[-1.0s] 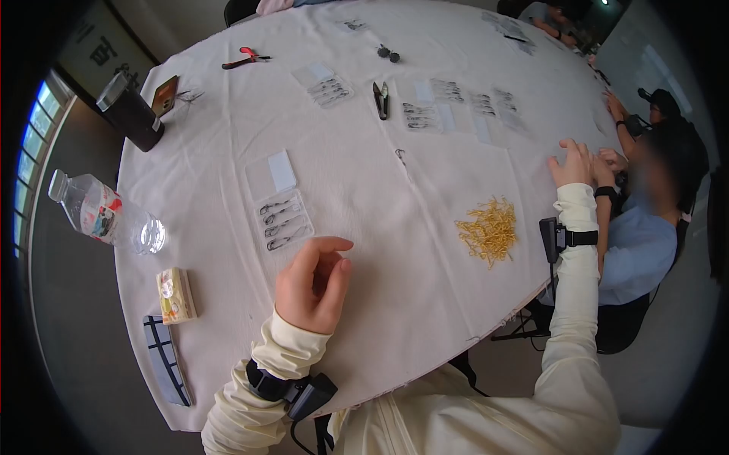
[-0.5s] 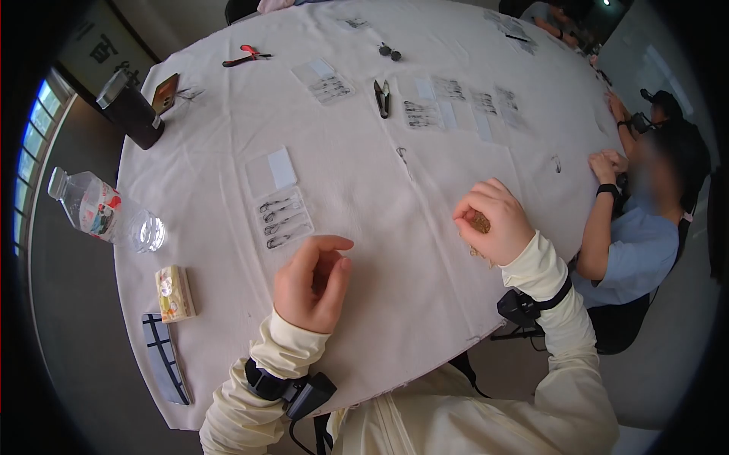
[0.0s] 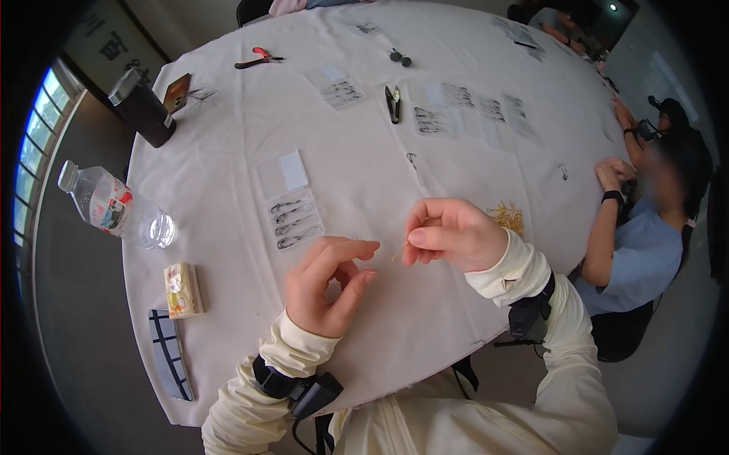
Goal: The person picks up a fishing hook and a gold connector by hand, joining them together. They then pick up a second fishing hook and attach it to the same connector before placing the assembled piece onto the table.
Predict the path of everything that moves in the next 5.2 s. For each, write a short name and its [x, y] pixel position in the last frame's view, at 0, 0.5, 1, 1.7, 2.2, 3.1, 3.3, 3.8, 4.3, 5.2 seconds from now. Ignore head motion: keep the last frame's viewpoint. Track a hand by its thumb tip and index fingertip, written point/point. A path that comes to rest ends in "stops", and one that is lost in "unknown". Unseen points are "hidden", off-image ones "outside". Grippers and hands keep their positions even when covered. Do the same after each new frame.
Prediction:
small gold connector: [399, 253] [337, 251] [338, 254] hidden hidden [345, 249] [347, 254] [359, 255] [361, 256] [366, 261]
dark fishing hook: [412, 160] [412, 160] [412, 160] [412, 160] [403, 185] [377, 255] [374, 275] [379, 267] hidden hidden
open clear plastic hook case: [335, 86] [335, 86] [322, 119] [328, 168] [335, 182] stops
open clear plastic hook case: [428, 109] [428, 109] [428, 109] [426, 120] [398, 159] stops
left hand: [360, 264]/[364, 252] [337, 252]/[336, 251] [342, 257]/[338, 256] [347, 258]/[347, 253] [340, 263]/[343, 254] [348, 259]/[343, 255] [345, 260]/[342, 254] [352, 264]/[355, 257] [355, 266]/[356, 258] [357, 269]/[361, 261]
right hand: [414, 235]/[407, 238] [349, 128]/[369, 94] [328, 152]/[354, 112] [440, 165]/[439, 151] [438, 198]/[425, 189] [391, 240]/[385, 230] [379, 260]/[374, 242] [377, 262]/[388, 236] [376, 263]/[384, 237] [377, 258]/[375, 254]

